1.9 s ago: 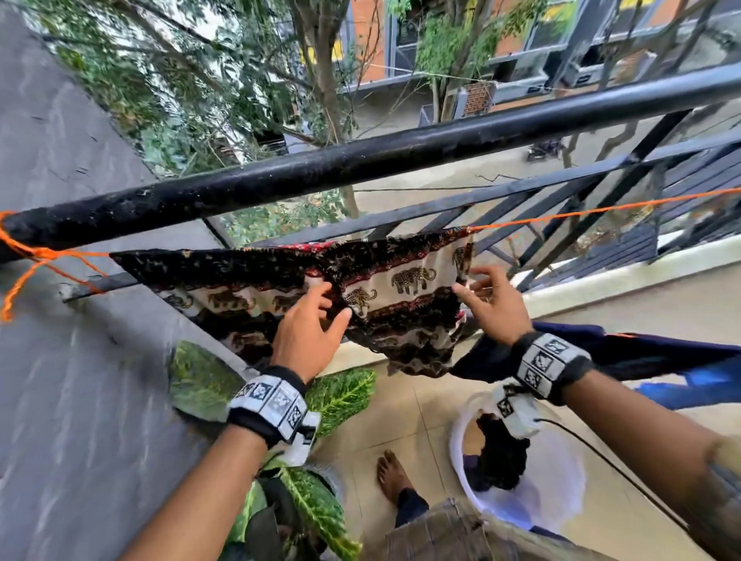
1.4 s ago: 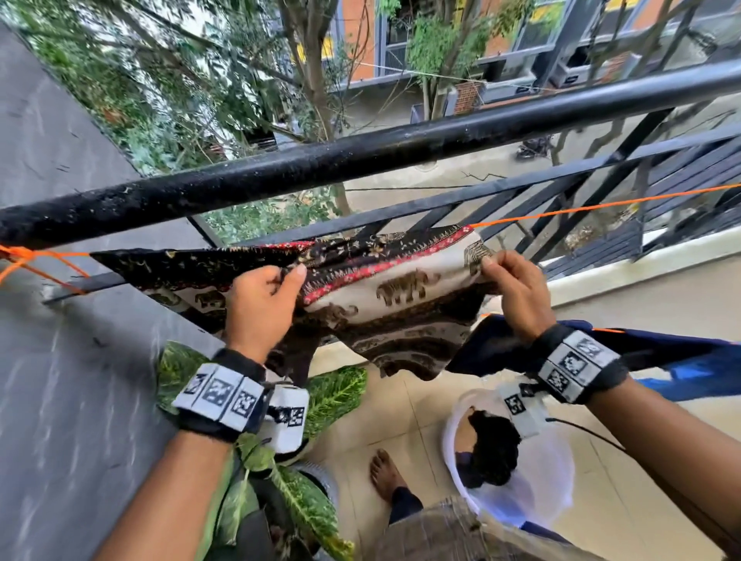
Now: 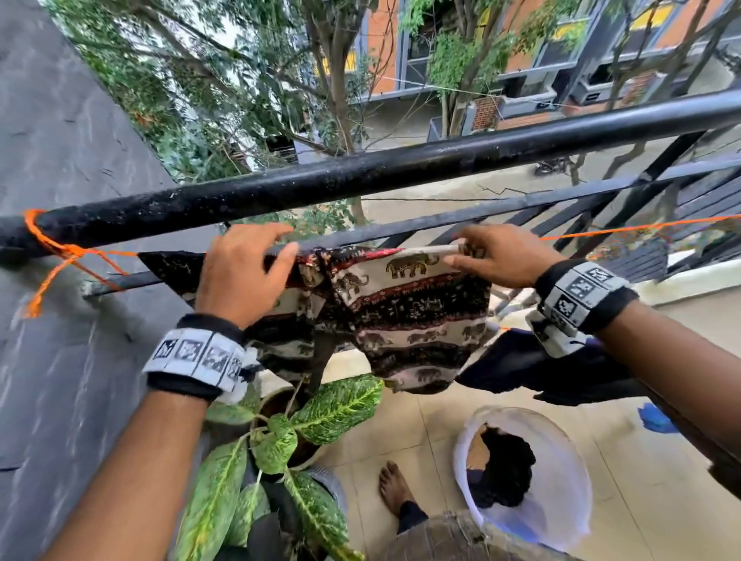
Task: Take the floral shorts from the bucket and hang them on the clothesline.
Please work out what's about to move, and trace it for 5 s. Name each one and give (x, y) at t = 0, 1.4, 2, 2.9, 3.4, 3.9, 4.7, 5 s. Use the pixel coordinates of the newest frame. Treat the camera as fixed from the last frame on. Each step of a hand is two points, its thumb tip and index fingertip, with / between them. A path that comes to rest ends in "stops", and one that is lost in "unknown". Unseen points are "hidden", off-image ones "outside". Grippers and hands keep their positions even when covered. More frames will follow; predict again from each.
elephant-print shorts: (338, 310) (337, 308) (331, 301) (319, 299) (331, 301) (326, 319) (341, 306) (342, 310)
left hand: (291, 243)/(289, 232) (158, 265)/(153, 245) (174, 280)/(175, 294) (108, 208)/(101, 221) (130, 232)/(119, 237) (118, 243)/(113, 248) (229, 246)/(200, 280) (213, 242)/(198, 260)
right hand: (447, 260)/(454, 244) (307, 224)/(316, 229) (310, 287)/(321, 300) (307, 282)/(309, 293) (310, 225)/(318, 233) (311, 268)/(314, 272) (327, 242)/(336, 244) (329, 275)/(329, 254)

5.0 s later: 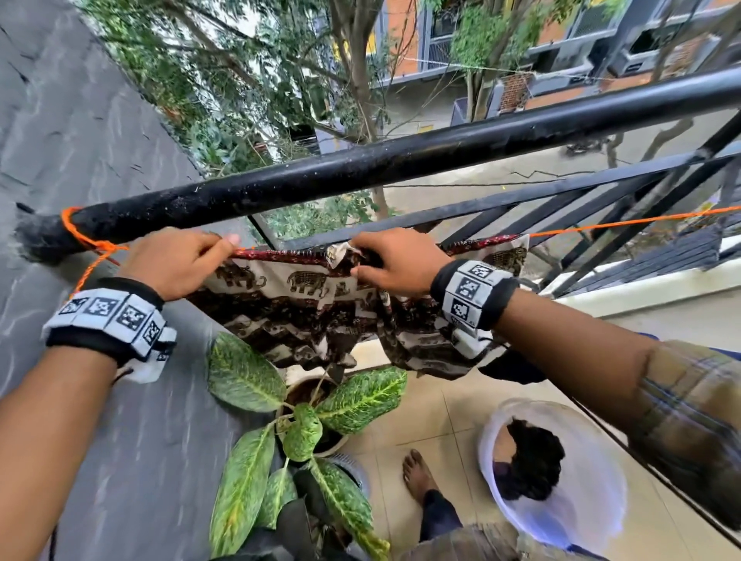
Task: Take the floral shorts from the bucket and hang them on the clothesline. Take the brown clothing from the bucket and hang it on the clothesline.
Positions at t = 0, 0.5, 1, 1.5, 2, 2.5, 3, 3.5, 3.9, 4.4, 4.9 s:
elephant-print shorts: (365, 301) (371, 304) (367, 312) (455, 332) outside stops
brown and purple patterned cloth: (504, 451) (504, 451) (504, 451) (504, 451) (504, 451) (504, 451) (498, 448) (521, 462) (583, 483) (615, 487) (608, 484)
left hand: (237, 237)/(223, 255) (277, 270)/(277, 250) (219, 275)/(215, 255) (242, 265)/(232, 244) (547, 485)/(539, 473) (521, 509)/(517, 499) (499, 473)/(485, 442) (493, 471)/(486, 442) (532, 514)/(522, 480) (579, 510)/(579, 503) (604, 510)/(618, 495)
right hand: (352, 268)/(352, 247) (352, 254)/(355, 252) (468, 242)/(469, 244) (523, 239)/(515, 230) (636, 480)/(632, 480) (589, 479)/(597, 490) (502, 453)/(493, 437) (528, 458)/(535, 461) (593, 478)/(599, 483) (636, 470)/(633, 468) (616, 494)/(595, 465)

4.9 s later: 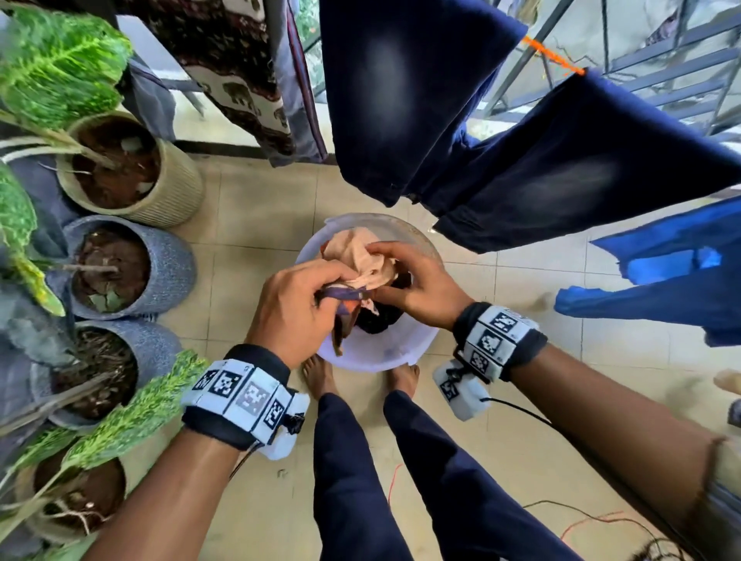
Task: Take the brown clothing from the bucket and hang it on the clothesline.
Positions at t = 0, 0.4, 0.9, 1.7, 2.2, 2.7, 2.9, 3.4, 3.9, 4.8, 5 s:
brown and purple patterned cloth: (357, 272) (360, 291) (365, 289) (324, 313) (343, 314) (313, 326) (245, 333) (260, 360) (194, 318) (172, 308) (199, 330)
left hand: (327, 296)/(354, 283) (292, 311)/(328, 278) (325, 295)/(328, 294) (299, 323)/(309, 290) (290, 305)/(245, 322) unknown
right hand: (368, 292)/(366, 257) (380, 291)/(381, 284) (406, 252)/(405, 258) (364, 281)/(359, 277) (358, 277)/(357, 276) (408, 250)/(385, 235) (413, 212)/(369, 169) (543, 156)/(492, 137) (527, 205)/(501, 192) (556, 185)/(599, 171) (614, 192)/(655, 172)

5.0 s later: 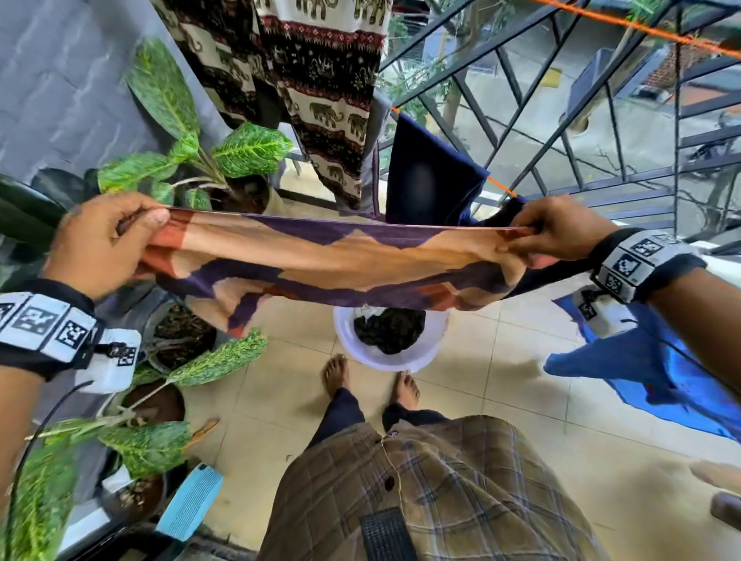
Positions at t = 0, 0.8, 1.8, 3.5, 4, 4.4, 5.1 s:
brown and purple patterned cloth: (336, 264) (336, 239) (376, 225) outside (545, 58) (555, 95) (619, 77)
left hand: (153, 207)/(163, 213) (95, 198)/(81, 217) (169, 123)/(185, 124) outside outside outside (606, 41)/(583, 64)
right hand: (504, 249)/(523, 244) (591, 187)/(558, 173) (535, 132)/(550, 162) outside outside outside outside

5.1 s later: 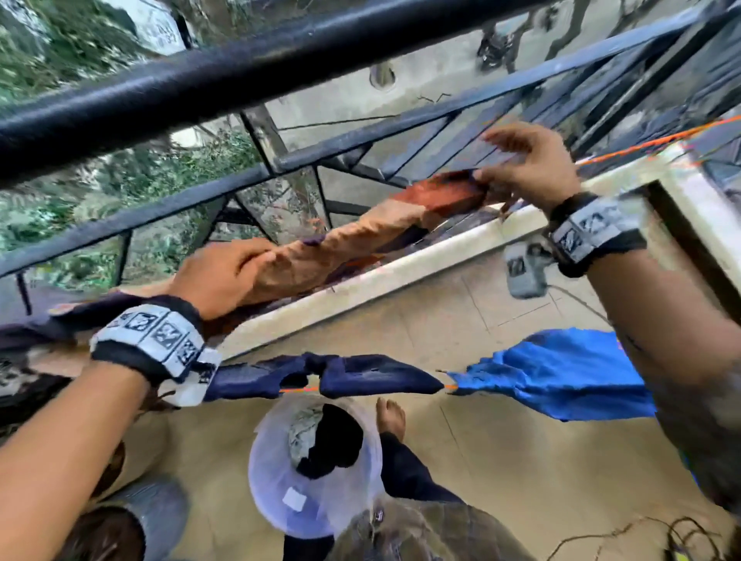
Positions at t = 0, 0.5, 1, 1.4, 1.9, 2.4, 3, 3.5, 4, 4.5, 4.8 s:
brown and purple patterned cloth: (318, 257) (327, 265) (360, 253) (328, 267) (348, 252) (375, 266) (374, 242) (405, 273) (447, 298) (412, 284) (433, 342)
left hand: (274, 254)/(279, 257) (273, 253)/(277, 256) (274, 244)/(279, 257) (264, 260)/(266, 250) (316, 236)/(297, 255) (298, 224)/(282, 241) (354, 255)/(361, 253) (375, 243)/(373, 236) (535, 250)/(572, 236) (495, 243)/(488, 245) (508, 327)/(474, 301)
right hand: (477, 172)/(487, 140) (478, 207)/(490, 198) (519, 71)/(526, 85) (530, 178)/(533, 172) (449, 240)/(469, 215) (541, 229)/(541, 240) (615, 23)/(604, 38) (556, 259)/(560, 238) (556, 271)/(554, 241) (520, 273)/(516, 254) (484, 338)/(473, 328)

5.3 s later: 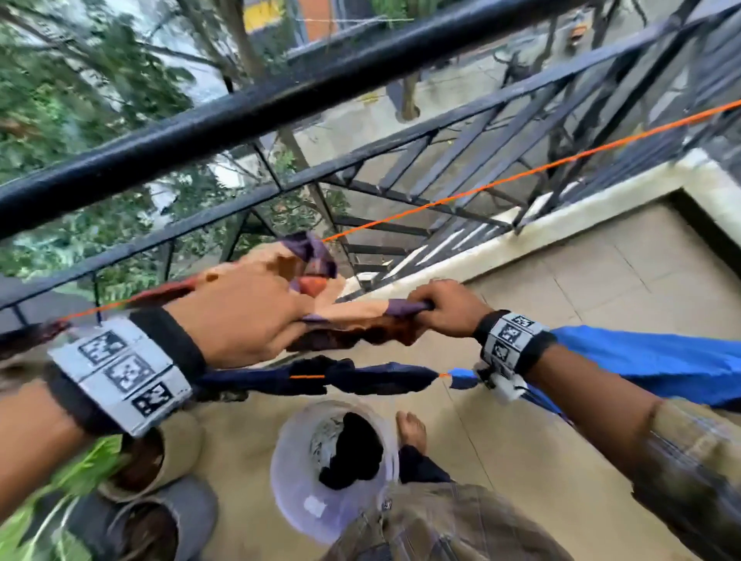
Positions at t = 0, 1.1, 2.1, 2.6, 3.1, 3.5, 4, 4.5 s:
brown and purple patterned cloth: (318, 303) (619, 318) (316, 253) (313, 273) (326, 289) (319, 279) (322, 275) (306, 282)
left hand: (315, 319)/(309, 318) (522, 323)/(498, 316) (226, 254)/(209, 253) (256, 275)/(223, 298) (247, 294)/(225, 291) (195, 245)/(192, 249) (226, 307)/(226, 310) (152, 303)/(171, 293)
right hand: (416, 316)/(411, 322) (703, 272)/outside (412, 183)/(401, 185) (411, 233)/(423, 227) (442, 230)/(463, 230) (424, 239)/(421, 239) (420, 218)/(413, 224) (438, 222)/(452, 217)

